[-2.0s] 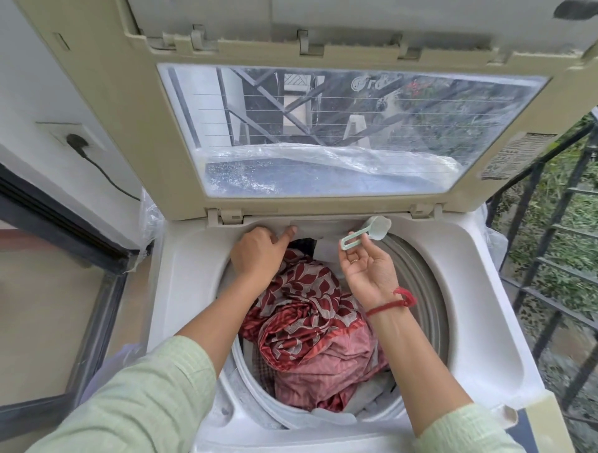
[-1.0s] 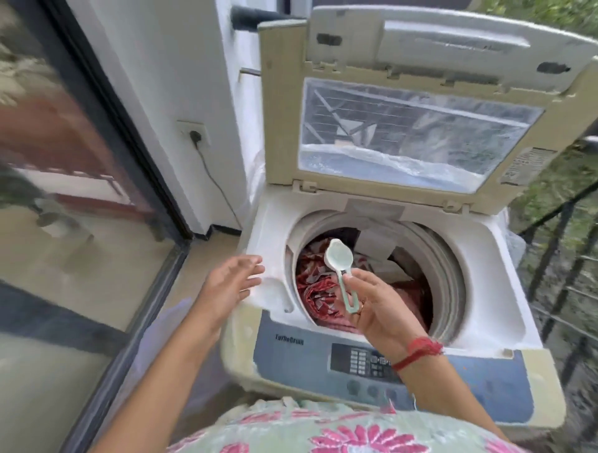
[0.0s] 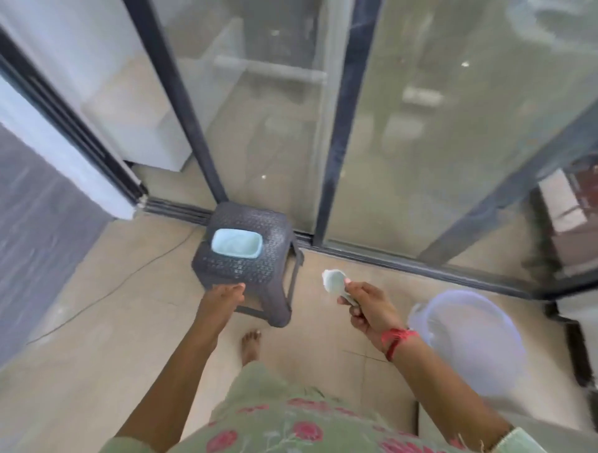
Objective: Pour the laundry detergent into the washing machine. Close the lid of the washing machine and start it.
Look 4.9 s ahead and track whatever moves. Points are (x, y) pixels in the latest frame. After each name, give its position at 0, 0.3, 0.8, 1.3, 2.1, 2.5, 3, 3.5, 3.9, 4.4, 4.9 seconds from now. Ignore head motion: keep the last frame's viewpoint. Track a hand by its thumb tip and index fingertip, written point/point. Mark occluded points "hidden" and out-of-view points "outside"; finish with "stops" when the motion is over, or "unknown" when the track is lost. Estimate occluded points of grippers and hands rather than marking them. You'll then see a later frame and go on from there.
pale green detergent scoop: (338, 285) (238, 230) (227, 237) (231, 231) hidden hidden hidden hidden hidden hidden hidden
left hand: (240, 283)/(241, 290) (185, 237)/(187, 245) (197, 250)/(196, 253) (229, 242)/(229, 243) outside outside outside unknown
right hand: (337, 281)/(337, 289) (248, 240)/(248, 242) (237, 242)/(238, 239) (257, 248)/(260, 237) outside outside unknown

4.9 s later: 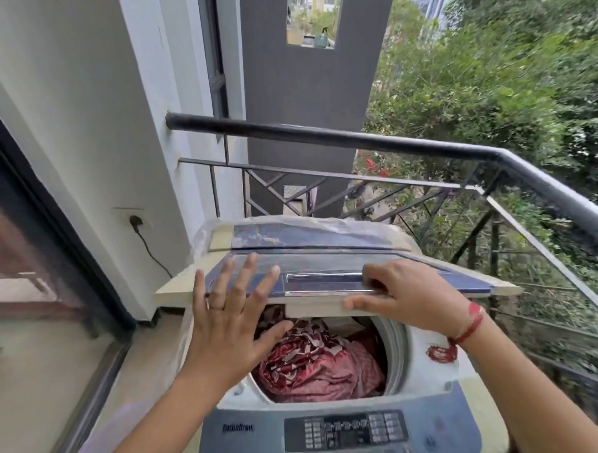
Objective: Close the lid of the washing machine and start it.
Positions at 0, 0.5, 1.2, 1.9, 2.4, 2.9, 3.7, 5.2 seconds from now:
washing machine lid with window: (332, 263) (327, 310) (324, 319) stops
left hand: (291, 320)/(275, 266) (288, 422)/(268, 366) (294, 434)/(270, 372) (287, 433)/(267, 374) (288, 435)/(266, 375) (290, 435)/(266, 375) (287, 431)/(267, 375) (285, 428)/(266, 375)
right hand: (348, 304)/(379, 293) (340, 416)/(358, 391) outside/(371, 405) outside/(448, 433) outside/(445, 421) outside/(446, 420) outside outside

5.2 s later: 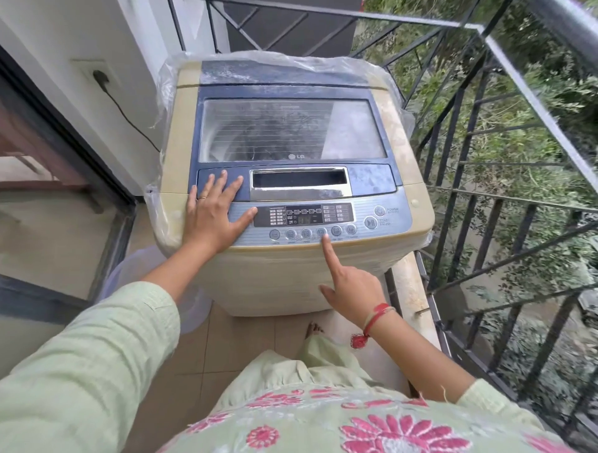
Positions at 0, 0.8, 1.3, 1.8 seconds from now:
right hand: (319, 279)/(328, 228) (328, 275)/(330, 223) (336, 270)/(335, 224) (362, 268)/(371, 219)

